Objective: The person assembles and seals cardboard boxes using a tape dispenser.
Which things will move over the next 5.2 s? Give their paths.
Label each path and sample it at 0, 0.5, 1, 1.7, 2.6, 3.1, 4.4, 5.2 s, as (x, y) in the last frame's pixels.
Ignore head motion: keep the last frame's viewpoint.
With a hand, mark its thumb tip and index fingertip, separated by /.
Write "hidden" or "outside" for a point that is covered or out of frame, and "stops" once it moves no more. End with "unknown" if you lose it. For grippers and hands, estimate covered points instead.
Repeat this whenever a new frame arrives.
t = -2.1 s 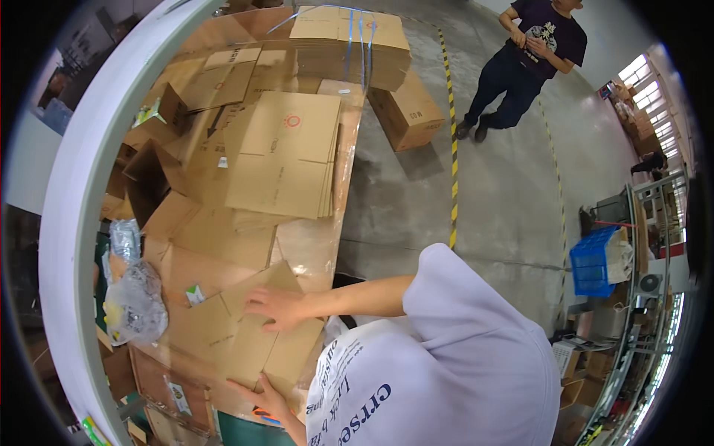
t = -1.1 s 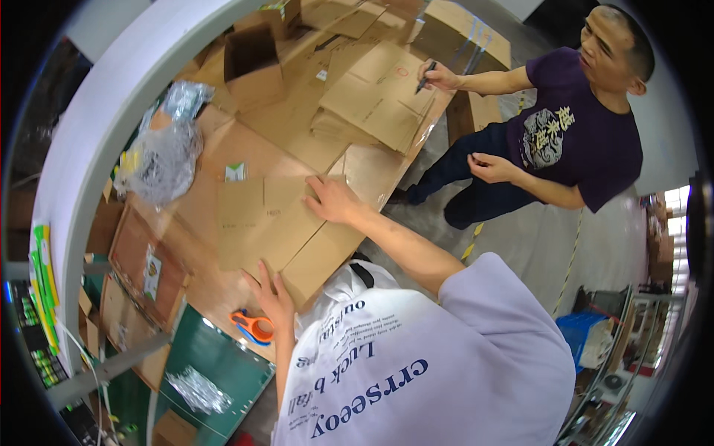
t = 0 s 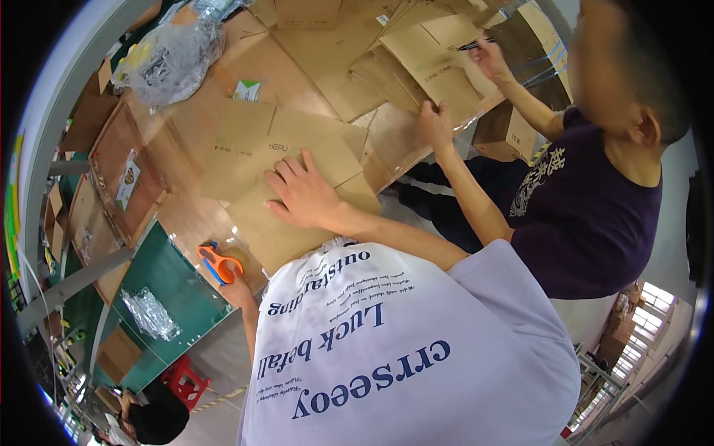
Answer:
orange and blue tape dispenser: (221, 265) (213, 268) (173, 243) (235, 174) (270, 214) (232, 260) (245, 249) (245, 249)
assembled cardboard box: (301, 217) (299, 203) (269, 208) (269, 208) (234, 276) (211, 302) (184, 301) (185, 300)
bunch of flattened cardboard boxes: hidden hidden hidden (253, 59) (253, 59) (253, 59) (283, 82) (325, 36)
left hand: (234, 266)/(225, 273) (229, 274)/(230, 274) (195, 259)/(197, 260) (281, 230)/(268, 228) (194, 305)/(170, 274) (164, 312)/(159, 302) (168, 345)/(159, 339) (171, 346)/(161, 341)
right hand: (273, 206)/(273, 176) (284, 189)/(281, 170) (268, 240)/(258, 236) (254, 196)/(249, 195) (285, 241)/(277, 208) (243, 276)/(240, 250) (341, 126)/(356, 108) (299, 165)/(308, 152)

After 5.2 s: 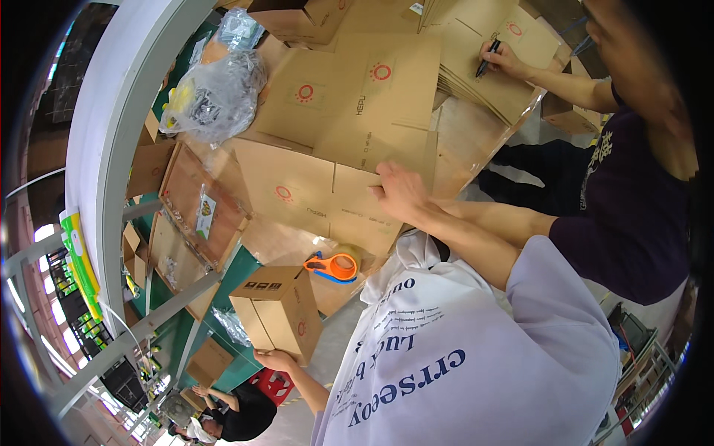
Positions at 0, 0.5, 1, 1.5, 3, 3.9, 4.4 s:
bunch of flattened cardboard boxes: (368, 111) (367, 112) (367, 120) (360, 131) (364, 135) (384, 173) (364, 186)
left hand: (264, 353)/(255, 348) (263, 352)/(254, 348) (265, 352)/(256, 347) (265, 351)/(256, 346) (258, 353)/(245, 344) (261, 316)/(243, 308) (265, 318)/(248, 309)
right hand: (375, 189)/(382, 174) (407, 159)/(418, 157) (422, 139)/(426, 143) (430, 159)/(433, 152) (365, 124)/(374, 112) (432, 182)/(428, 174) (326, 193)/(320, 192)

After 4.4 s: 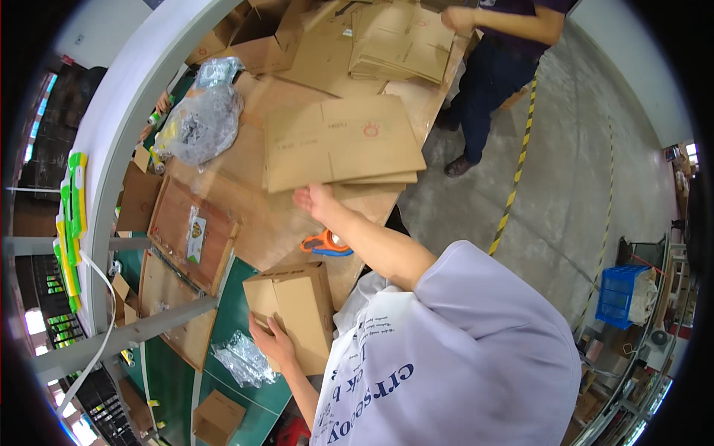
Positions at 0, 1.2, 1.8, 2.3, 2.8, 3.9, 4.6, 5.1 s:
orange and blue tape dispenser: (327, 243) (325, 236) (336, 218) (329, 201) (323, 184) (318, 170) (303, 167) (311, 160)
assembled cardboard box: (290, 314) (292, 315) (298, 307) (311, 281) (315, 270) (331, 250) stops
left hand: (269, 320)/(250, 314) (274, 326)/(250, 321) (306, 316)/(273, 296) (305, 281)/(278, 261) (305, 286)/(274, 260) (332, 247)/(307, 225) (336, 247)/(316, 224) (339, 243)/(314, 223)
right hand: (309, 178)/(303, 183) (338, 251)/(340, 247) (337, 241)/(346, 233) (330, 233)/(333, 216) (335, 225)/(334, 207) (335, 210)/(335, 207) (320, 190)/(318, 190) (318, 182)/(318, 179)

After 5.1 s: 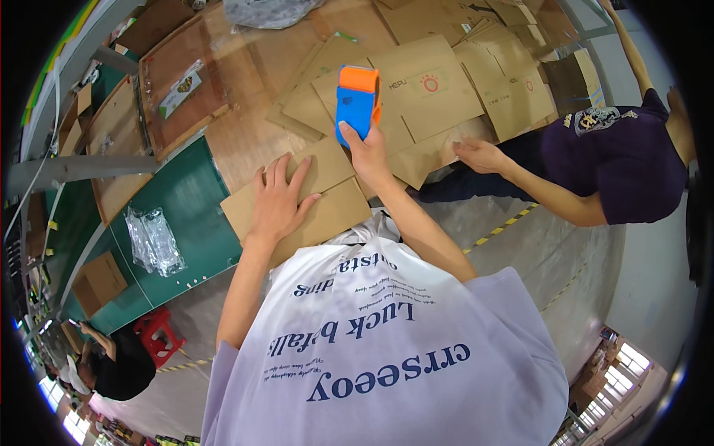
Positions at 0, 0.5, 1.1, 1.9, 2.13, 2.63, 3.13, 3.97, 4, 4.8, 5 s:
orange and blue tape dispenser: (357, 104) (359, 113) (320, 116) (301, 185) (294, 192) (284, 209) (281, 212) (283, 208) (282, 209) (286, 215) (287, 214)
left hand: (314, 195)/(306, 160) (334, 186)/(338, 155) (317, 189)/(288, 156) (260, 219)/(222, 208) (232, 225)/(220, 216) (239, 225)/(245, 218) (231, 225)/(250, 221) (250, 219)/(259, 218) (251, 220)/(260, 219) (223, 245)/(228, 248) (228, 246)/(232, 249)
right hand: (341, 125)/(342, 123) (346, 139)/(348, 134) (317, 139)/(312, 142) (315, 198)/(318, 193) (311, 202)/(316, 195) (300, 214)/(305, 207) (296, 219)/(297, 208) (296, 214)/(304, 205) (296, 214)/(303, 206) (294, 218)/(310, 207) (294, 218)/(313, 205)

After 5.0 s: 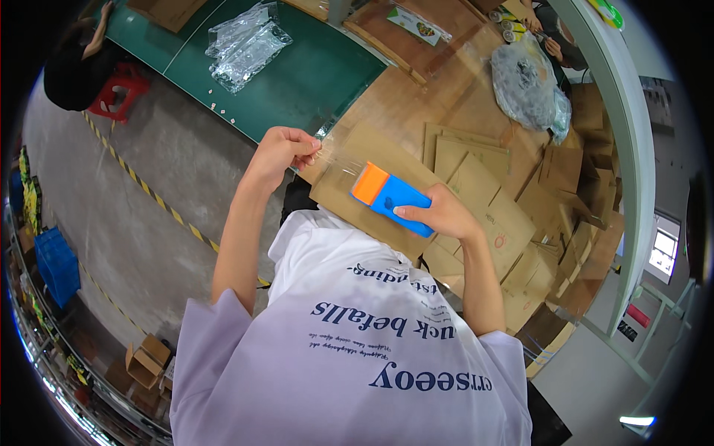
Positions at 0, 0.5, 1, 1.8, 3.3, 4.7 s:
assembled cardboard box: (376, 192) (376, 192) (376, 192) (377, 192) (385, 200) (383, 177)
left hand: (317, 143)/(316, 149) (312, 130)/(304, 137) (322, 140)/(315, 146) (308, 145)/(310, 143) (341, 144)/(360, 144) (314, 160)/(357, 121)
right hand: (399, 210)/(408, 217) (406, 211)/(416, 222) (407, 211)/(421, 225) (406, 214)/(417, 220) (406, 218)/(406, 217) (398, 197)/(396, 181)

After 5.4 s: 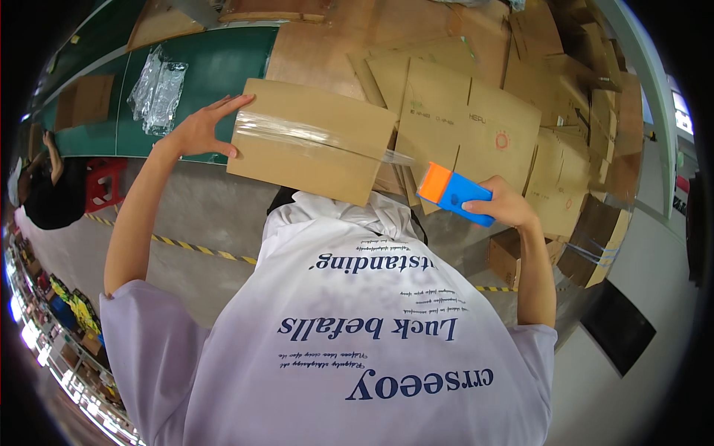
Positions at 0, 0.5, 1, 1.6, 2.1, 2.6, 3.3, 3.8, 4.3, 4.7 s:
orange and blue tape dispenser: (456, 194) (450, 196) (460, 194) (458, 184) (461, 178) (426, 168) (464, 111) (477, 132) stops
assembled cardboard box: (312, 140) (309, 145) (315, 142) (316, 141) (316, 140) (317, 143) (318, 146) (316, 147) (314, 147) (305, 94)
left hand: (235, 159)/(251, 95) (230, 163)/(251, 106) (312, 178)/(358, 123) stops
right hand: (464, 208)/(470, 209) (460, 210)/(462, 204) (468, 208)/(472, 209) (466, 196)/(469, 195) (469, 190)/(468, 185) (422, 172)/(440, 177) (447, 128)/(460, 124) (423, 116)/(431, 110) (410, 120)/(401, 118) (414, 106)/(383, 104)

